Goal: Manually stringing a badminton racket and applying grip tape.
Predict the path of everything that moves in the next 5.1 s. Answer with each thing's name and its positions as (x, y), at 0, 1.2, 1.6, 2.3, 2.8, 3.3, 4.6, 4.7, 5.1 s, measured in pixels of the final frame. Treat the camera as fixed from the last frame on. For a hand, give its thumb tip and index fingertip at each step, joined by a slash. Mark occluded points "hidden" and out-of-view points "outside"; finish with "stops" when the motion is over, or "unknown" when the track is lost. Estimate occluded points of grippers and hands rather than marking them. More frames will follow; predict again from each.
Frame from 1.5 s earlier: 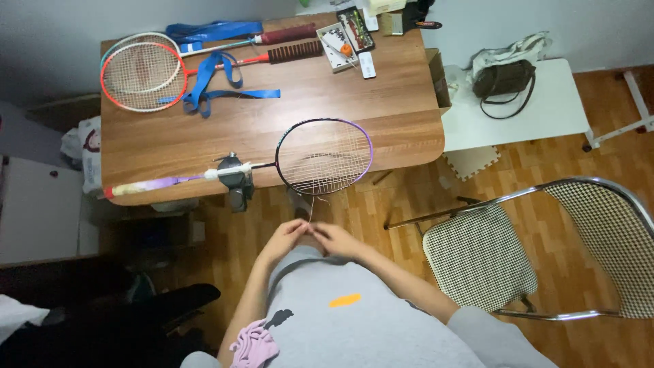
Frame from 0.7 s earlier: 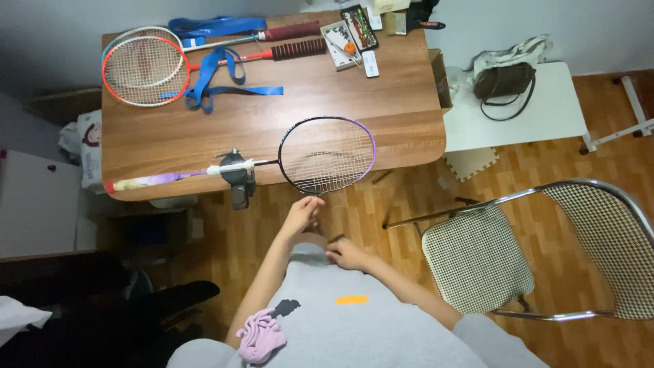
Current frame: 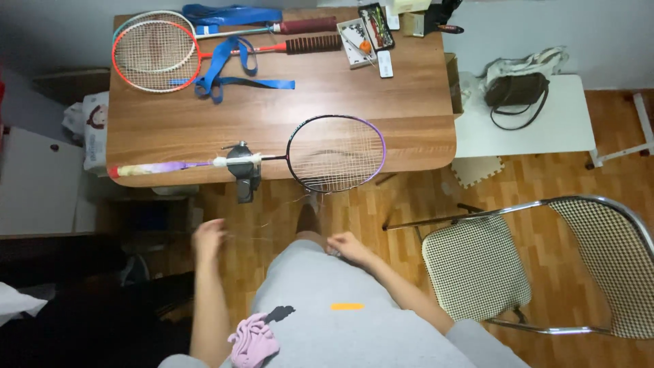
thin white racket string: (268, 231) (310, 176) (308, 129) (328, 111) (317, 109) (322, 103) (315, 53) (305, 51) (255, 71)
left hand: (218, 224)/(221, 220) (305, 181)/(312, 182) (291, 132)/(300, 133) (326, 120)/(325, 120) (316, 97)/(316, 99) (313, 99)/(314, 101) (283, 73)/(291, 74) (264, 59)/(272, 60) (197, 25)/(207, 28)
right hand: (328, 240)/(328, 249) (317, 115)/(314, 111) (317, 116)/(324, 110) (329, 77)/(330, 90) (319, 113)/(323, 114) (334, 82)/(333, 87) (352, 20)/(344, 13) (344, 37)/(336, 33) (297, 93)/(296, 100)

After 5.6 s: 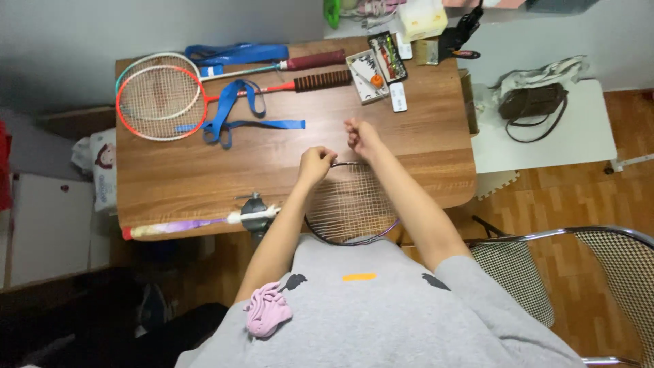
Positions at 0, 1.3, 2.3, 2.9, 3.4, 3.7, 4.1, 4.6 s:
thin white racket string: (340, 151) (262, 121) (340, 155) (361, 227) (340, 254) (345, 260) (347, 243) (343, 238)
left hand: (334, 154)/(334, 156) (200, 114)/(209, 111) (302, 117)/(305, 125) (354, 289)/(383, 284) outside (342, 325)/(364, 321) (337, 241)/(344, 236) (331, 237)/(339, 236)
right hand: (352, 119)/(346, 121) (321, 123)/(319, 133) (379, 184)/(374, 175) (351, 237)/(344, 236) (340, 228)/(339, 230) (346, 236)/(348, 237) (354, 238)/(351, 238) (347, 231)/(345, 233)

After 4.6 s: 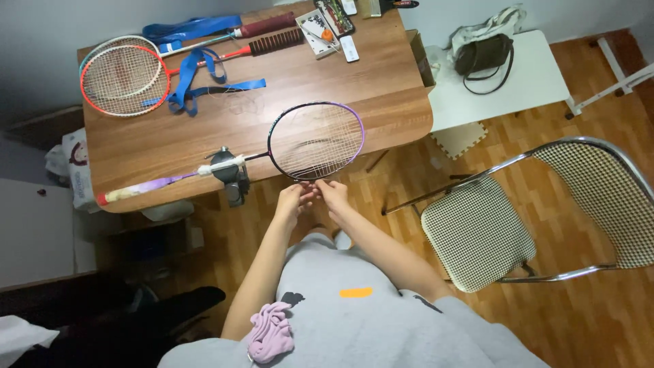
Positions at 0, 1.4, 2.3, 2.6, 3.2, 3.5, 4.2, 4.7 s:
thin white racket string: (314, 187) (314, 192) (312, 190) (316, 191) (312, 215) (321, 186) (308, 208) (315, 211)
left hand: (301, 185)/(309, 185) (309, 222)/(320, 207) (308, 198)/(316, 207) (305, 194)/(315, 199) (304, 217)/(307, 224) (304, 196)/(310, 204) (297, 225)/(299, 230) (292, 214)/(296, 220)
right hand: (317, 181)/(316, 185) (320, 191)/(316, 192) (310, 212)/(300, 214) (315, 225)/(306, 231) (329, 181)/(319, 182) (325, 195)/(322, 200) (315, 195)/(309, 185) (336, 206)/(340, 216)

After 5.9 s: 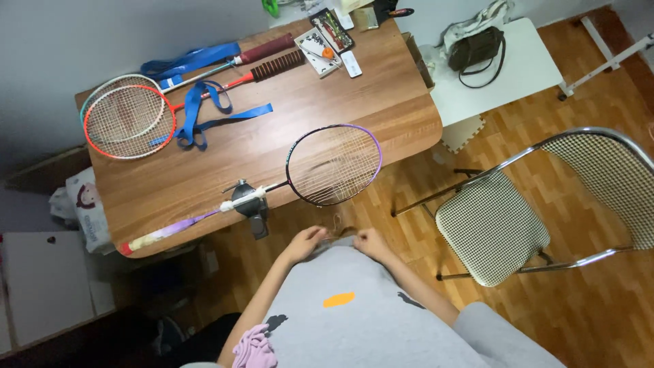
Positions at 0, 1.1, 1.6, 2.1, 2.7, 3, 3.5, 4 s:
thin white racket string: (338, 231) (331, 247) (341, 217) (344, 216) (336, 210) (319, 157) (330, 139) (289, 126)
left hand: (324, 232)/(327, 232) (290, 233)/(295, 238) (328, 211)/(335, 216) (347, 233)/(351, 236) (322, 212)/(319, 212) (314, 180)/(315, 176) (322, 139)/(317, 131) (258, 115)/(256, 104)
right hand: (351, 236)/(358, 242) (377, 232)/(380, 243) (391, 250)/(397, 251) (322, 141)/(320, 136) (323, 140)/(321, 136) (312, 141)/(315, 142) (349, 92)/(351, 114) (308, 137)/(302, 126)

